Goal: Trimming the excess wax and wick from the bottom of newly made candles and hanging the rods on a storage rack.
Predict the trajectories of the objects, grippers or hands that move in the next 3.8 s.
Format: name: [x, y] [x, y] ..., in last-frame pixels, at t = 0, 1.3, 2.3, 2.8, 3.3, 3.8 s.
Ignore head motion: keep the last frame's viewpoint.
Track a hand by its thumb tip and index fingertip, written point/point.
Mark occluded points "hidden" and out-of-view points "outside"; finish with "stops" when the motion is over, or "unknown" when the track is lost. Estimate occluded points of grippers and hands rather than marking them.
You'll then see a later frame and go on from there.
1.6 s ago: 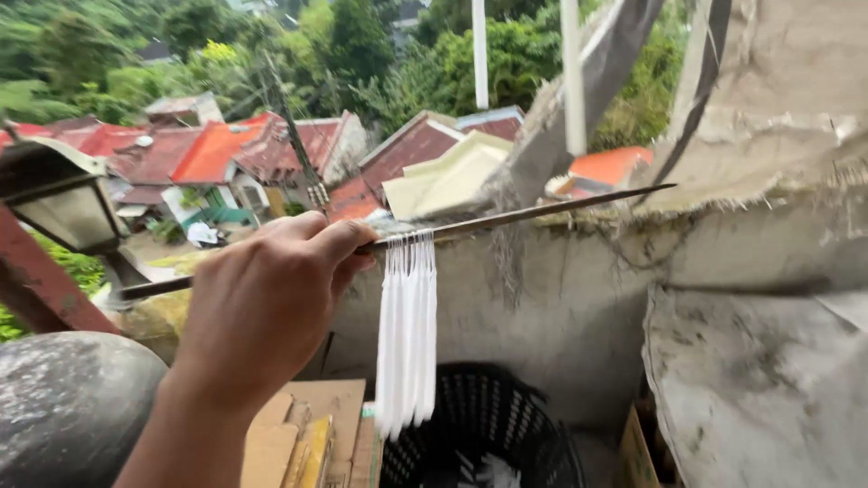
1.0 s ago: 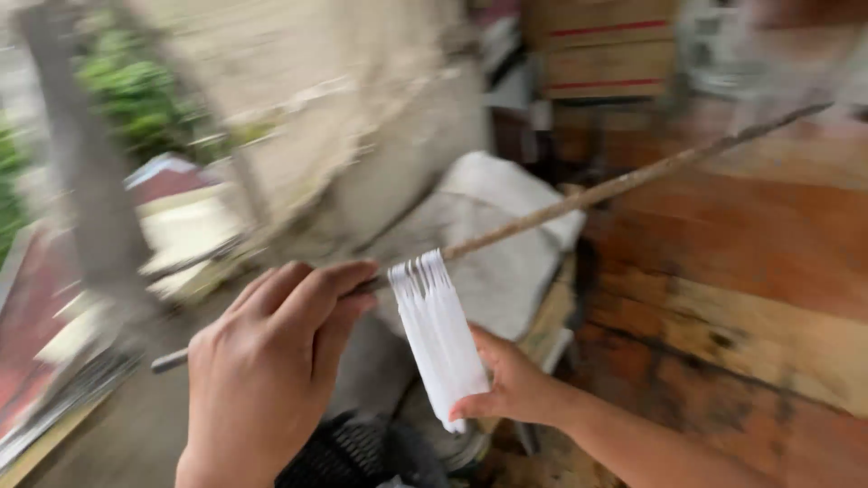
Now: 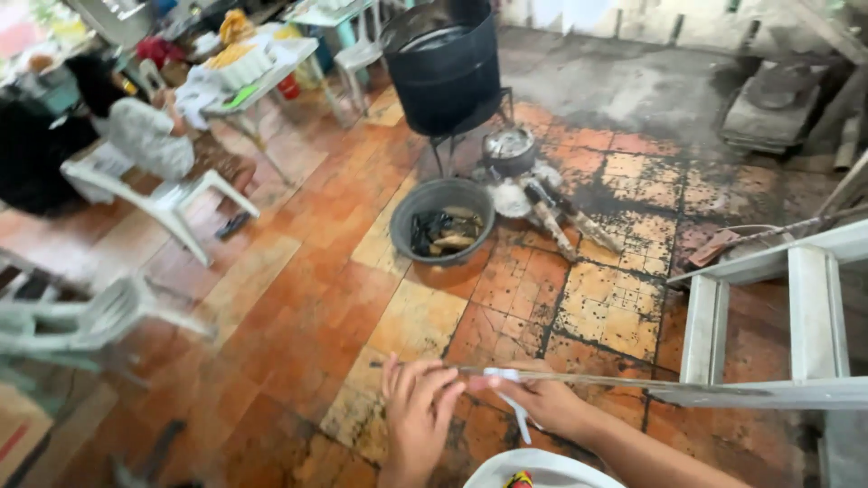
wooden rod with white candles: [507, 385] [621, 112] outside outside outside outside
left hand: [459, 383]/[455, 376] [588, 140]/[593, 139] unknown
right hand: [488, 381]/[470, 383] [620, 124]/[647, 137] outside outside outside outside

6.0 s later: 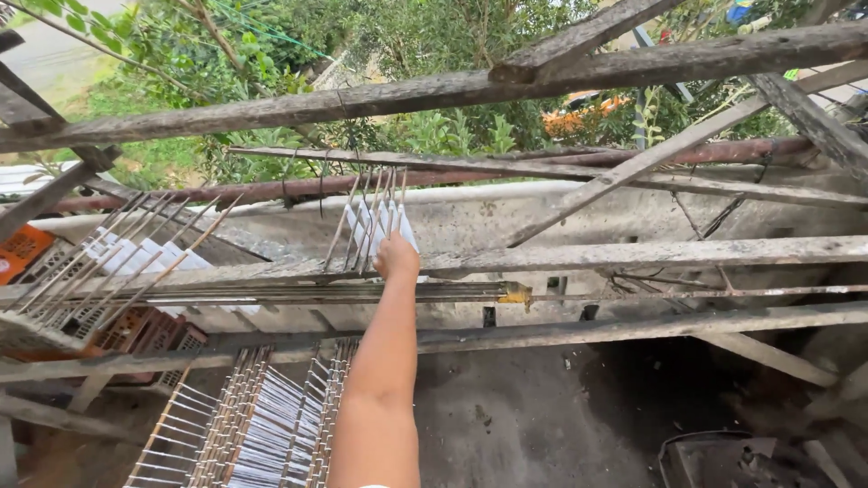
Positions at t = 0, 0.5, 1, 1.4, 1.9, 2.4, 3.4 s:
wooden rod with white candles: [401, 220] [398, 220] [408, 240] [408, 240] [408, 240] [408, 240] hidden
wooden rod with white candles: hidden hidden hidden [279, 463] [293, 466] [152, 441] outside
left hand: [398, 243]/[399, 237] [399, 248]/[400, 243] [331, 387]/[335, 374] outside outside outside outside

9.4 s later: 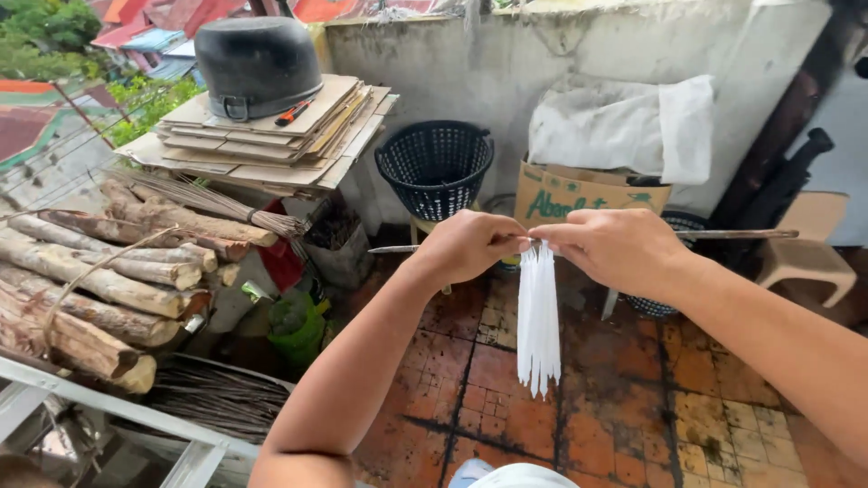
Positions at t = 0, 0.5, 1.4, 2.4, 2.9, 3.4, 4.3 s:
wooden rod with white candles: [537, 298] [495, 138] outside outside outside outside outside
left hand: [526, 246]/[532, 240] [490, 62]/[498, 51] outside outside outside outside outside
right hand: [554, 245]/[540, 235] [495, 157]/[523, 105] outside outside unknown

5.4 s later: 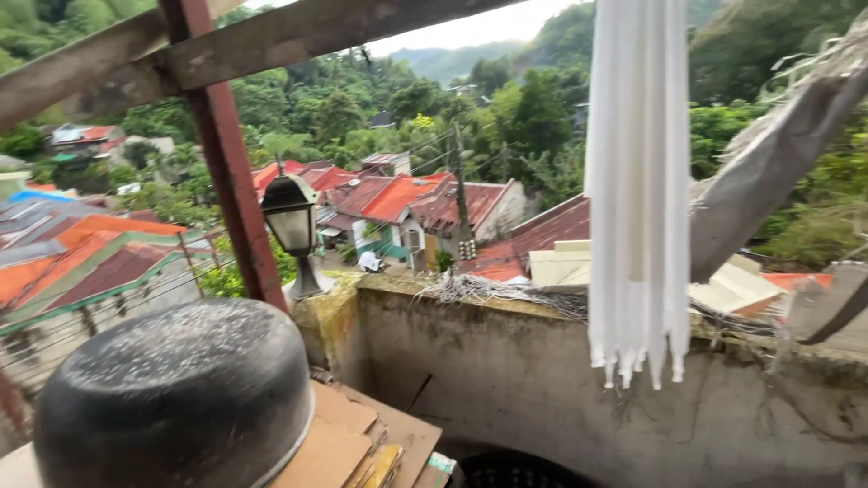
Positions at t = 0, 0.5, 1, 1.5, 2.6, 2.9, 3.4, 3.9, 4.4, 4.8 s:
wooden rod with white candles: [640, 149] [640, 149] [639, 118] [612, 110] [621, 124] [626, 119] [634, 120] [635, 123] [625, 121] [621, 123]
orange and black utility knife: hidden [364, 315] [576, 222] [540, 214] [544, 270] [555, 269] [581, 278] [596, 286] [544, 287] [568, 302]

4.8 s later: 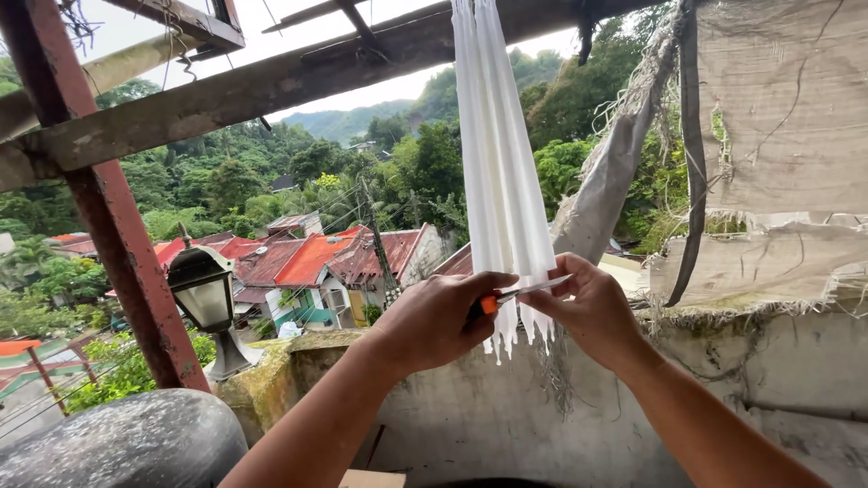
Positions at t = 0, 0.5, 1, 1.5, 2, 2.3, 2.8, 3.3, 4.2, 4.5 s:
wooden rod with white candles: [498, 163] [504, 161] [503, 164] [505, 156] [501, 142] [503, 156] [502, 157] [504, 156] [501, 149] [501, 149]
orange and black utility knife: [488, 304] [482, 294] [496, 288] [513, 289] [486, 293] [495, 301] [494, 304] [497, 286] [494, 300] [482, 294]
left hand: [489, 315]/[508, 285] [481, 304]/[478, 294] [493, 292]/[477, 293] [509, 294]/[485, 303] [498, 303]/[472, 315] [498, 311]/[511, 293] [488, 310]/[492, 301] [493, 289]/[479, 291] [499, 308]/[472, 316] [492, 304]/[498, 283]
right hand: [530, 299]/[542, 280] [533, 290]/[517, 288] [542, 290]/[521, 308] [554, 295]/[541, 319] [543, 420]/[552, 418] [542, 292]/[543, 277] [542, 286]/[529, 291] [544, 288]/[521, 296] [542, 359]/[527, 363] [550, 303]/[553, 292]

